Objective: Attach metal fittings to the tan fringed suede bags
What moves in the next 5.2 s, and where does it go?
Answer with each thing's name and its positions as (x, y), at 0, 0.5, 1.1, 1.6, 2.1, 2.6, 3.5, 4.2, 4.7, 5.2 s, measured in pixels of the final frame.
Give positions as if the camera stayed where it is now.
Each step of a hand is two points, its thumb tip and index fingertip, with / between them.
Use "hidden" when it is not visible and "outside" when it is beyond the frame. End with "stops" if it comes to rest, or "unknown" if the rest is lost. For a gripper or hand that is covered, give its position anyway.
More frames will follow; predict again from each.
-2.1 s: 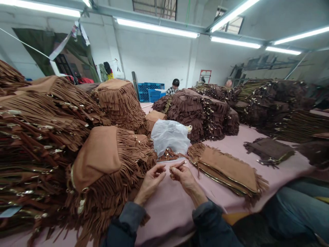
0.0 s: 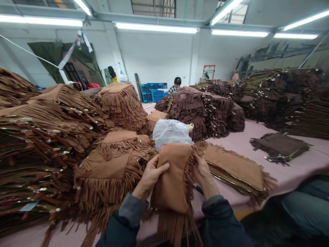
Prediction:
small mallet with yellow face and black grip: (198, 189) (195, 186) (192, 184) (206, 178) (202, 176) (203, 178) stops
tan fringed suede bag: (173, 178) (173, 186) (166, 189) (172, 186) (174, 200) (173, 205) (165, 201) (163, 200) (165, 203) (165, 204)
short brown pull strap with metal stud: hidden hidden hidden hidden hidden (172, 204) (178, 157) (176, 156) (177, 157) (176, 159)
left hand: (169, 167)/(168, 158) (154, 192)/(159, 193) (153, 186)/(156, 180) (160, 181)/(162, 173) (162, 227)/(164, 233) (165, 165)/(161, 163) (169, 164)/(172, 166) (167, 162)/(168, 161) (169, 167)/(168, 168) (170, 165)/(168, 165)
right hand: (196, 155)/(194, 155) (187, 166)/(187, 167) (195, 187)/(193, 185) (205, 184)/(203, 183) (189, 181)/(185, 177) (180, 199)/(174, 199) (176, 163)/(176, 168) (176, 156)/(174, 159) (174, 157)/(173, 161) (173, 159)/(172, 163)

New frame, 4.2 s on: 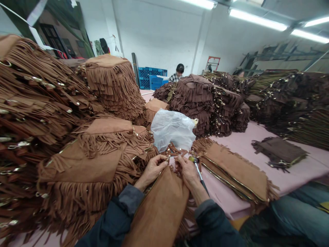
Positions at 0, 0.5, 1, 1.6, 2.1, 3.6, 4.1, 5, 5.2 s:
small mallet with yellow face and black grip: (200, 176) (200, 176) (200, 176) (200, 176) (200, 176) (200, 176) (200, 176) (180, 175) (185, 169)
tan fringed suede bag: (160, 207) (163, 211) (163, 212) (163, 211) (162, 213) (163, 211) (165, 211) (162, 218) (162, 219)
short brown pull strap with metal stud: (179, 156) (180, 157) (178, 159) (178, 159) (179, 160) (171, 163) (172, 167) (167, 168) (168, 169)
left hand: (169, 163)/(169, 161) (170, 167)/(168, 169) (172, 166)/(169, 165) (173, 167)/(170, 166) (173, 167)/(168, 169) (170, 165)/(171, 164) (168, 169)/(170, 169) stops
right hand: (179, 156)/(176, 159) (177, 158)/(175, 161) (175, 159)/(173, 162) (177, 159)/(173, 165) (177, 159)/(174, 163) (173, 166)/(170, 164) (181, 164)/(177, 164) (182, 171)/(179, 170) (183, 169)/(180, 162)

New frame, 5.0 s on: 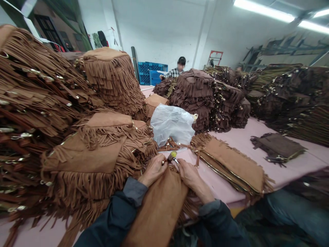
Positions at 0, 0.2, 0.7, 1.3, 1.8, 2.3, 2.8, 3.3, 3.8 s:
small mallet with yellow face and black grip: (179, 169) (183, 162) (192, 167) (196, 170) stops
tan fringed suede bag: (160, 206) (160, 207) (160, 204) (160, 206) outside (314, 210) (250, 170) (248, 173) (241, 170)
short brown pull strap with metal stud: (166, 161) (167, 162) (166, 160) (167, 159) (188, 210) outside hidden hidden hidden
left hand: (166, 163)/(167, 163) (166, 163)/(167, 164) (165, 162)/(167, 162) (164, 159)/(164, 159) (201, 214)/(203, 211) (156, 193)/(162, 188) (163, 194)/(165, 188) (165, 196)/(167, 190) (164, 197)/(167, 191)
right hand: (180, 164)/(178, 163) (181, 162)/(178, 155) (189, 161)/(186, 157) (174, 195)/(175, 182) (183, 218)/(175, 204) (328, 172)/(303, 148) (221, 169)/(223, 158) (225, 170)/(224, 159) (228, 171)/(223, 161)

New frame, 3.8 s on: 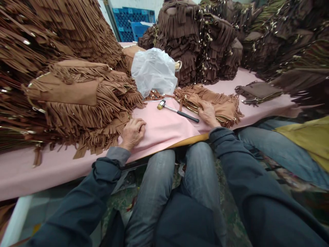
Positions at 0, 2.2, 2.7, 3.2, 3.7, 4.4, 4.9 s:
tan fringed suede bag: (82, 67) (82, 67) (80, 71) (101, 98) (140, 136) (139, 134) (145, 121)
left hand: (143, 127)/(146, 124) (132, 129)/(136, 128) (66, 67)/(68, 66) (96, 119)/(99, 121) (141, 141)/(141, 141) (125, 95)/(128, 95) (108, 104)/(106, 100)
right hand: (200, 109)/(197, 102) (190, 110)/(190, 106) (189, 111)/(190, 105) (190, 107)/(192, 103) (153, 134)/(152, 130) (154, 138)/(155, 126) (174, 116)/(175, 114)

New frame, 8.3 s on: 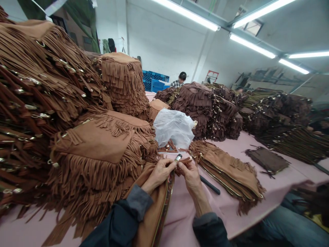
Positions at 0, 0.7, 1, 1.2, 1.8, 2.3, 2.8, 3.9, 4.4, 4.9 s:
tan fringed suede bag: (155, 206) (156, 207) (156, 207) (156, 208) (154, 209) (155, 209) (156, 208) (153, 215) stops
short brown pull strap with metal stud: (186, 160) (185, 161) (185, 161) (185, 161) (179, 164) (177, 162) (177, 165) (178, 172) stops
left hand: (179, 163)/(179, 169) (179, 166)/(177, 164) (177, 167)/(177, 165) (175, 167)/(177, 166) (180, 169)/(180, 167) (174, 161)/(174, 160) (178, 166)/(179, 167) (181, 175)/(180, 175) stops
right hand: (180, 163)/(179, 161) (184, 160)/(183, 162) (183, 160)/(182, 164) (181, 161)/(180, 165) (182, 168)/(180, 161) (183, 172)/(178, 166) (173, 185)/(169, 186) (192, 168)/(192, 166) (202, 179)/(197, 171) (200, 181)/(196, 173)

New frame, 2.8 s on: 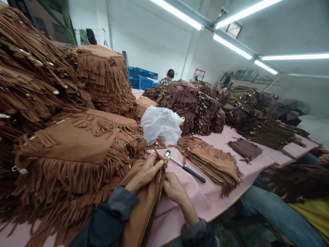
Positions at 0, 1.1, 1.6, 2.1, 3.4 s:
small mallet with yellow face and black grip: (184, 167) (184, 166) (188, 167) (188, 172) (190, 172)
tan fringed suede bag: (144, 204) (142, 211) (143, 213) (142, 214) (144, 201)
short brown pull strap with metal stud: (163, 160) (166, 167) (167, 168) (167, 168) (166, 164)
left hand: (164, 161)/(165, 162) (168, 169)/(167, 170) (170, 168)/(166, 170) (170, 169)/(166, 170) (163, 162)/(163, 160)
right hand: (161, 180)/(156, 182) (179, 162)/(179, 160) (188, 171)/(183, 164) (187, 173)/(182, 166) (155, 194)/(155, 182)

